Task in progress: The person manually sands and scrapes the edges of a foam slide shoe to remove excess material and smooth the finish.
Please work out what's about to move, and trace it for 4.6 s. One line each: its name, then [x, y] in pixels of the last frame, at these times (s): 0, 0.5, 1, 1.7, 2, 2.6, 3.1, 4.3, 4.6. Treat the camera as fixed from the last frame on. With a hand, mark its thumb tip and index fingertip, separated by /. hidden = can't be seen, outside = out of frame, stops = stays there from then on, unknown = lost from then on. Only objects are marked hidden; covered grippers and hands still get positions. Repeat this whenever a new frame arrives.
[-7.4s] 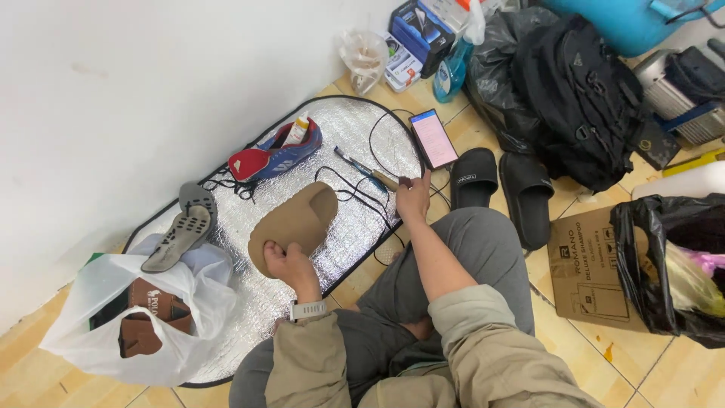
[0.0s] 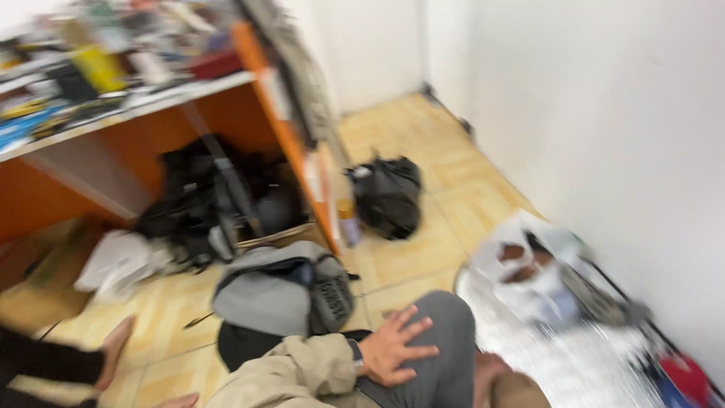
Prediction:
tan foam slide shoe: [519, 393] [519, 393] outside outside outside outside outside outside outside
left hand: [413, 372]/[435, 349] [489, 402]/[516, 367] outside outside outside outside outside outside outside

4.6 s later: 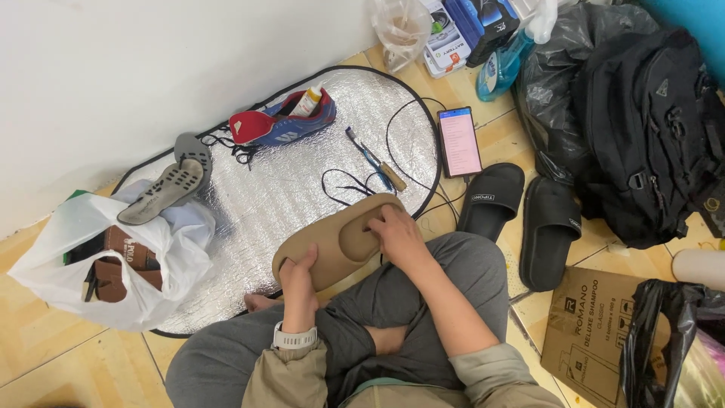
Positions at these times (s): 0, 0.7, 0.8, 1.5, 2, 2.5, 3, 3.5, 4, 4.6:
tan foam slide shoe: [338, 243] [324, 256] [325, 258] [342, 266] [327, 263] [338, 256] [326, 286] [324, 298] [323, 289] [323, 297]
dark red sandpaper piece: [372, 227] [358, 272] [359, 275] [369, 268] [373, 246] [399, 245] [389, 225] [359, 265] [331, 320] [365, 252]
left hand: [318, 235]/[297, 244] [297, 276]/[289, 269] [296, 279]/[289, 273] [314, 287]/[311, 280] [298, 289]/[296, 284] [322, 286]/[313, 280] [330, 327]/[316, 323] [333, 337]/[317, 331] [330, 335]/[318, 323] [338, 327]/[325, 323]
right hand: [379, 227]/[374, 230] [341, 282]/[354, 283] [347, 282]/[358, 280] [360, 281]/[356, 278] [368, 252]/[364, 252] [405, 247]/[392, 245] [405, 223]/[389, 224] [362, 268]/[351, 264] [337, 318]/[322, 315] [369, 257]/[358, 254]

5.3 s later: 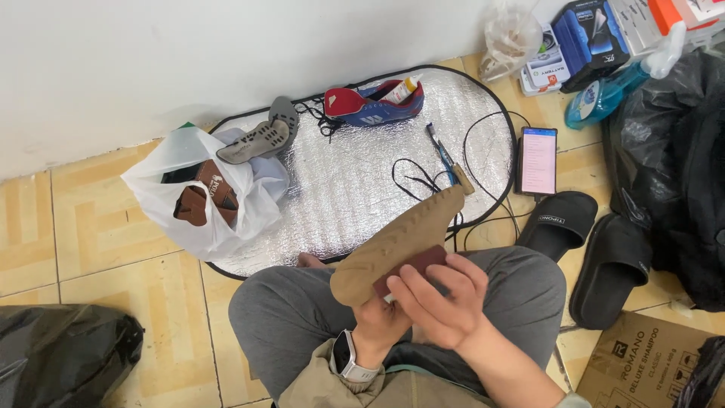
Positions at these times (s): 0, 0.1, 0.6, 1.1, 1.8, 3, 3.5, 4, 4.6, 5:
tan foam slide shoe: [395, 246] [390, 252] [383, 256] [382, 254] [383, 265] [385, 253] [376, 235] [375, 241] [374, 237] [374, 252]
dark red sandpaper piece: [409, 270] [441, 236] [460, 207] [466, 201] [446, 230] [421, 266] [414, 209] [447, 185] [388, 252] [422, 222]
left hand: [401, 283]/[396, 261] [401, 283]/[391, 268] [391, 289]/[379, 280] [388, 289]/[375, 280] [392, 299]/[379, 291] [394, 291]/[374, 275] [386, 268]/[373, 259] [383, 272]/[372, 265] [379, 272]/[372, 256] [383, 279]/[375, 269]
right hand: [410, 275]/[402, 266] [429, 246]/[422, 237] [466, 221]/[455, 211] [474, 215]/[462, 205] [441, 242]/[432, 233] [432, 261]/[429, 253] [417, 216]/[414, 206] [457, 198]/[445, 186] [398, 251]/[391, 243] [419, 232]/[413, 220]

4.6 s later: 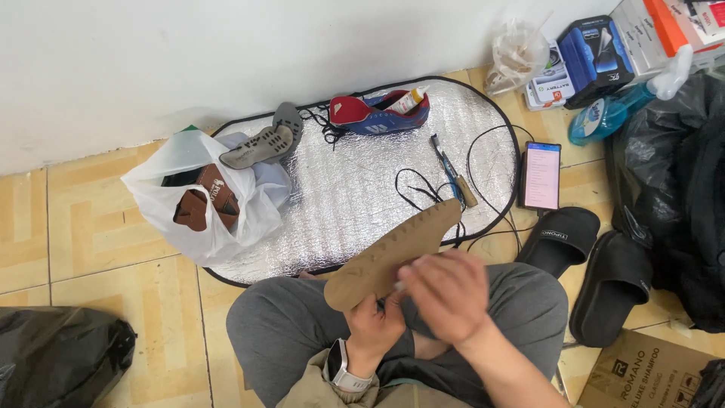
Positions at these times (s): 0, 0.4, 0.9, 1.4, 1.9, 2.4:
tan foam slide shoe: [389, 255] [389, 271] [385, 267] [393, 272] [399, 264] [401, 258]
dark red sandpaper piece: [406, 273] [440, 244] [427, 261] [454, 236] [477, 220] [429, 275]
left hand: [392, 291]/[386, 275] [397, 299]/[390, 288] [397, 297]/[383, 287] [399, 306]/[384, 299] [410, 292]/[397, 286] [415, 286]/[410, 276]
right hand: [415, 273]/[409, 264] [437, 253]/[431, 241] [437, 259]/[434, 250] [459, 239]/[456, 234] [482, 236]/[475, 225] [436, 274]/[432, 265]

